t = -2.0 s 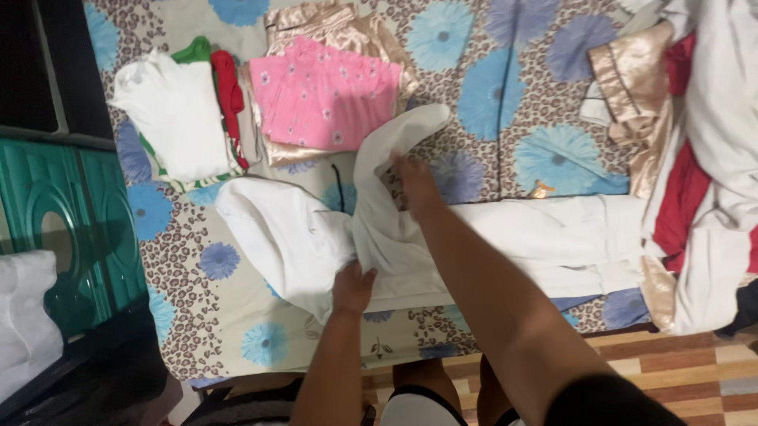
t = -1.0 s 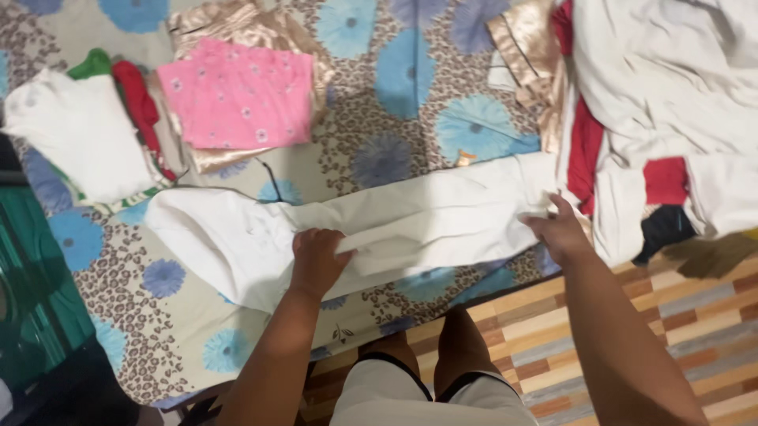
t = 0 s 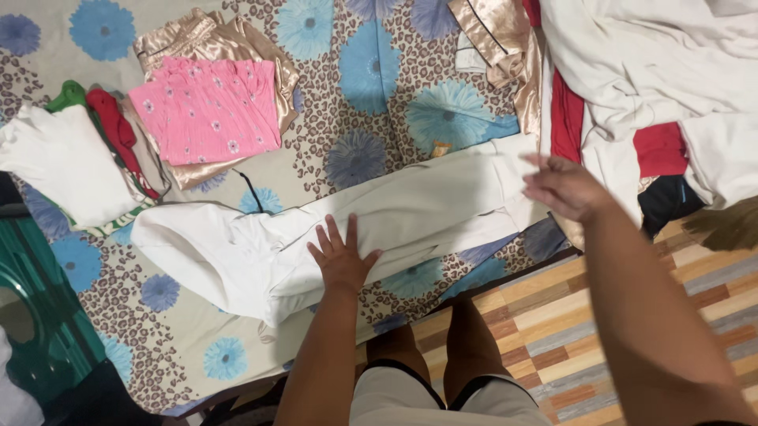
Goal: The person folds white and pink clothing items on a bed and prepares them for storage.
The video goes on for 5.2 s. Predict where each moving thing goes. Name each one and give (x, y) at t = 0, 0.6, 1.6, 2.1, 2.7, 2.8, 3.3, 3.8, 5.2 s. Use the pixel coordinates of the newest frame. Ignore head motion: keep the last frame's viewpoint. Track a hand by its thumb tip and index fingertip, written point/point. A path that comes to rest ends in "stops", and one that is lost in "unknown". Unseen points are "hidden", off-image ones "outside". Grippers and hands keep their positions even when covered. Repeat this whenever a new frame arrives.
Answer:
white hoodie with black drawstring: (349, 227) (347, 228) (353, 221) (349, 223) (314, 243) (315, 243) (302, 243) stops
left hand: (381, 247)/(351, 211) (382, 251)/(352, 212) (407, 251)/(382, 212) (403, 251)/(387, 218) (364, 243)/(356, 235) (359, 245)/(357, 243) (362, 245)/(341, 232) (341, 247)/(329, 239) (397, 245)/(367, 224)
right hand: (531, 177)/(528, 165) (523, 181)/(523, 171) (506, 184)/(533, 168) (510, 187)/(521, 179) (377, 278)/(374, 263) (400, 246)/(398, 232) (378, 251)/(404, 212) (382, 240)/(409, 209) (398, 240)/(408, 220)

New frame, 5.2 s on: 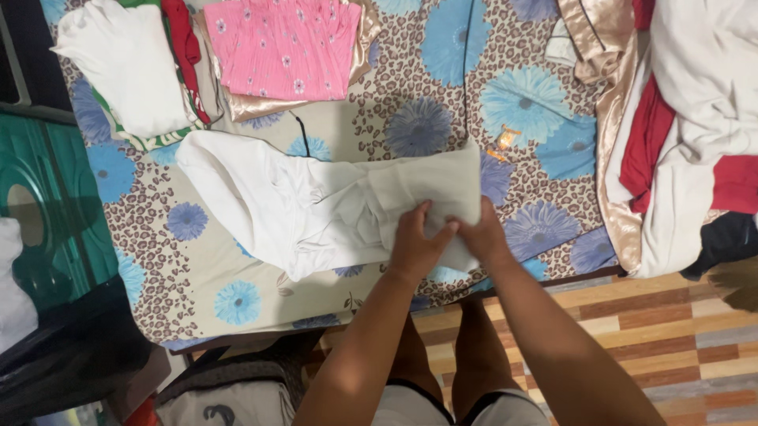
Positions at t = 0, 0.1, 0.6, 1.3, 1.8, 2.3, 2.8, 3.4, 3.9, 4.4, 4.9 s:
white hoodie with black drawstring: (349, 207) (342, 208) (307, 234) (367, 220) (345, 220) (366, 165) (383, 178) (388, 197) (263, 186) (106, 71) (102, 66)
left hand: (447, 226)/(418, 198) (450, 227)/(414, 203) (317, 251)/(307, 226) (371, 232)/(364, 211) (331, 222)/(314, 216) (322, 185)/(352, 163) (366, 241)/(321, 201) (371, 232)/(369, 222) (249, 244)/(255, 231) (119, 98)/(59, 90) (131, 106)/(69, 97)
right hand: (448, 222)/(459, 204) (428, 241)/(444, 208) (401, 235)/(397, 218) (478, 212)/(464, 215) (392, 223)/(403, 213) (345, 261)/(346, 220) (410, 230)/(430, 203) (405, 219)/(412, 222) (292, 251)/(305, 217) (151, 95)/(183, 52) (168, 115)/(169, 59)

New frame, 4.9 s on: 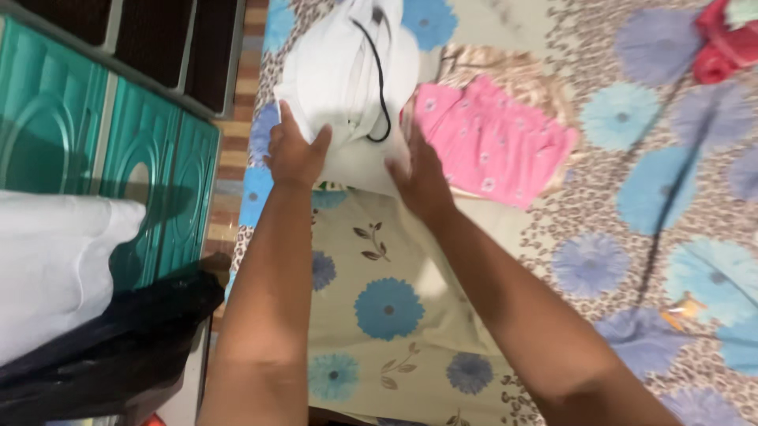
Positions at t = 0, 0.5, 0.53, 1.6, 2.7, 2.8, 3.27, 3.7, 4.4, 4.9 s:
white hoodie with black drawstring: (349, 101) (385, 133) stops
left hand: (331, 132)/(281, 105) (601, 280)/(598, 226) (644, 302)/(646, 248) outside outside outside outside outside outside outside
right hand: (385, 160)/(411, 116) (660, 291)/(683, 248) (703, 302)/(723, 263) outside outside unknown

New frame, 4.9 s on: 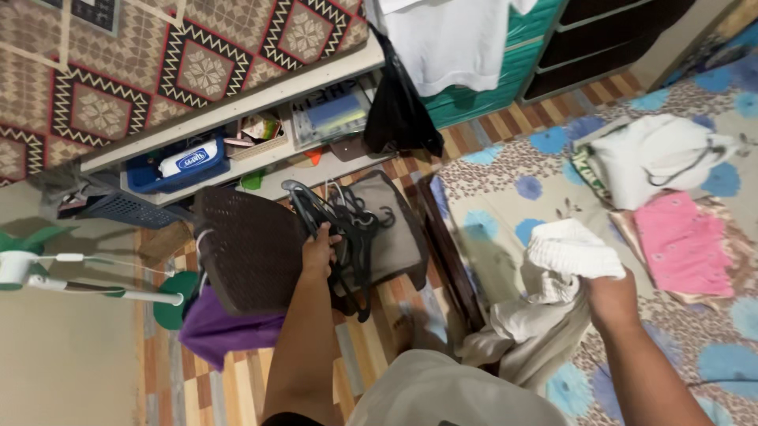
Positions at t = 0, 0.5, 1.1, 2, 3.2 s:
white sweatpants: (547, 308) (501, 280) (589, 369) outside (723, 402)
left hand: (325, 226)/(326, 227) (357, 233)/(350, 231) (561, 323)/(558, 324) (620, 388)/(616, 361) outside
right hand: (584, 259)/(581, 253) (540, 247)/(541, 234) (734, 399)/(755, 372) outside outside

